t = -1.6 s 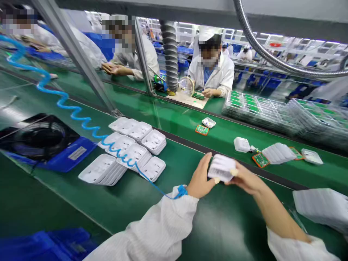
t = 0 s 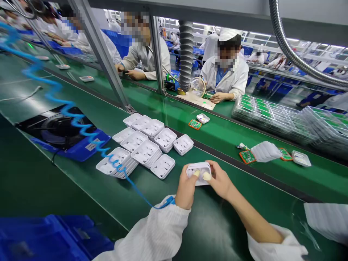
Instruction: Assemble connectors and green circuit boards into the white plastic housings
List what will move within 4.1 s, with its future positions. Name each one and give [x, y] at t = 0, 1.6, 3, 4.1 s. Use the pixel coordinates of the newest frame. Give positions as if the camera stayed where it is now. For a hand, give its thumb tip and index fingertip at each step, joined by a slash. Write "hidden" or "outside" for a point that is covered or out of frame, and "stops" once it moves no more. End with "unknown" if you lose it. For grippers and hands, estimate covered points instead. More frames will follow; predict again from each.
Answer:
stack of white plastic housings: [198, 173] [183, 142] stops
stack of white plastic housings: [270, 151] [270, 151] [196, 156] [195, 157]
stack of white plastic housings: [259, 153] [259, 153] [259, 153] [207, 181]
left hand: [199, 172]/[197, 164] [207, 180]/[204, 168] [189, 170]/[183, 162] [201, 182]/[200, 167]
right hand: [204, 176]/[203, 166] [254, 164]/[257, 157] [203, 147]/[208, 142] [212, 175]/[209, 166]

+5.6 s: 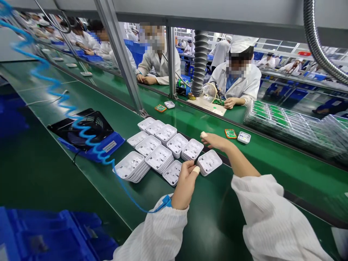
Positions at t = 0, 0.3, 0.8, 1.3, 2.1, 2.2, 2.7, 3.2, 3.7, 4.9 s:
stack of white plastic housings: [209, 165] [209, 165] [202, 161] stops
orange-rimmed green circuit board with wired connectors: [294, 243] [294, 243] [294, 243] [294, 243] [279, 258] outside outside stops
stack of white plastic housings: hidden outside outside outside outside outside [330, 172] [330, 164] [271, 211] [280, 255]
small stack of white plastic housings: hidden hidden outside outside outside outside outside outside outside [257, 208]
left hand: [198, 169]/[196, 164] [210, 184]/[208, 182] [223, 190]/[221, 185] [244, 211]/[248, 212] outside/[275, 260] outside [270, 259]/[263, 256] [266, 248]/[264, 240] [241, 206]/[242, 186] [257, 234]/[244, 206]
right hand: [202, 136]/[201, 140] [221, 153]/[218, 157] [238, 159]/[238, 155] [295, 215]/[291, 212] [279, 197]/[281, 204] [286, 196]/[288, 202] [316, 175]/[344, 173] [310, 167]/[338, 166] [256, 209]/[244, 195] [246, 214]/[242, 205]

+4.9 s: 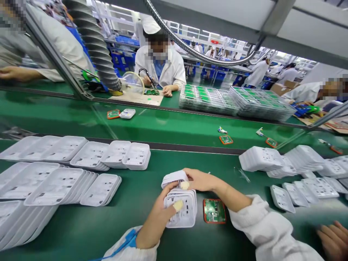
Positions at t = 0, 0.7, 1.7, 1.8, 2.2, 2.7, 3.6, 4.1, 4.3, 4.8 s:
stack of white plastic housings: [181, 207] [138, 251] outside outside [45, 157] [68, 151] [77, 150] stops
small stack of white plastic housings: [175, 179] [149, 155] [127, 160] [128, 160] hidden hidden [136, 155] stops
orange-rimmed green circuit board with wired connectors: [226, 139] [226, 139] [226, 139] [226, 139] [226, 139] [226, 139] [182, 137] [178, 139] [175, 139] [172, 144]
left hand: [181, 198]/[178, 181] [148, 232]/[148, 213] outside outside [39, 152]/[36, 150] [57, 150]/[48, 151] [158, 185]/[155, 165] [171, 182]/[170, 169] stops
right hand: [180, 186]/[179, 180] [149, 155]/[148, 149] [128, 161]/[128, 154] [128, 162]/[128, 154] [102, 167]/[101, 158] [97, 170]/[101, 141] [179, 139]/[187, 134] [180, 140]/[186, 135] [177, 134]/[183, 135] [175, 137]/[176, 139]

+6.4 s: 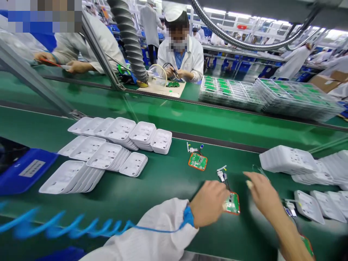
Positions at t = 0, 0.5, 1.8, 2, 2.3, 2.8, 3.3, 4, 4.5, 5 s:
orange-rimmed green circuit board with wired connectors: [231, 202] [207, 208] [200, 199] [200, 198] [200, 199] [192, 199] [202, 200] [211, 198] [208, 211] [211, 206]
single white plastic housing: [162, 138] [162, 138] [162, 138] [162, 138] [162, 138] [162, 138] [181, 149] [197, 186] [195, 186] [200, 185]
left hand: [224, 202]/[227, 194] [203, 202]/[205, 202] [203, 177]/[205, 177] [203, 177]/[204, 178] [201, 179]/[203, 180] [187, 166]/[186, 160] [182, 161]/[182, 161] [195, 174]/[196, 174] [186, 181]/[188, 180] [195, 186]/[201, 171]
right hand: [252, 185]/[244, 174] [226, 172]/[220, 170] [212, 176]/[209, 178] [211, 176]/[208, 178] [210, 177]/[208, 181] [208, 171]/[211, 171] [206, 176]/[208, 176] [212, 175]/[209, 171] [207, 185]/[201, 181] [211, 182]/[202, 177]

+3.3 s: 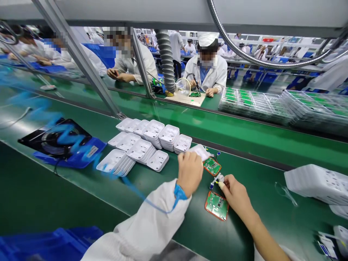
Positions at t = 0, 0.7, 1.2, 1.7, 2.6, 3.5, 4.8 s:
orange-rimmed green circuit board with wired connectors: [217, 205] [227, 203] [223, 215] [227, 212] [241, 189] [240, 189] hidden
single white plastic housing: [199, 153] [211, 192] [210, 192] [216, 192] [219, 183] [218, 183] [216, 186]
left hand: [201, 163]/[201, 164] [211, 179]/[212, 179] [202, 184]/[203, 183] [211, 190]/[217, 176] [215, 174]/[218, 174] [214, 176]/[217, 172] [209, 184]/[218, 174]
right hand: [222, 183]/[224, 184] [229, 183]/[226, 178] [223, 191]/[217, 186] [227, 190]/[218, 183] [220, 185]/[218, 186] [219, 184]/[217, 186] [219, 189]/[216, 176]

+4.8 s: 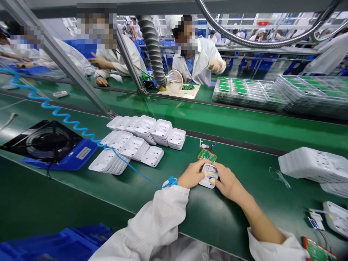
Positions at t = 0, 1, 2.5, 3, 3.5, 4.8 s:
orange-rimmed green circuit board with wired connectors: hidden [230, 135] [207, 117] stops
orange-rimmed green circuit board with wired connectors: [207, 156] [207, 159] [205, 185] [205, 184] [204, 183] [205, 180]
orange-rimmed green circuit board with wired connectors: [319, 251] [319, 251] [319, 251] [307, 237] [299, 228] hidden
single white plastic housing: [209, 175] [228, 121] [217, 112] stops
left hand: [204, 175]/[212, 164] [210, 170]/[212, 161] [206, 166]/[205, 164] [204, 165]/[206, 164] [205, 164]/[206, 163] [208, 166]/[210, 166]
right hand: [214, 178]/[211, 166] [230, 127]/[230, 126] [221, 170]/[219, 168] unknown

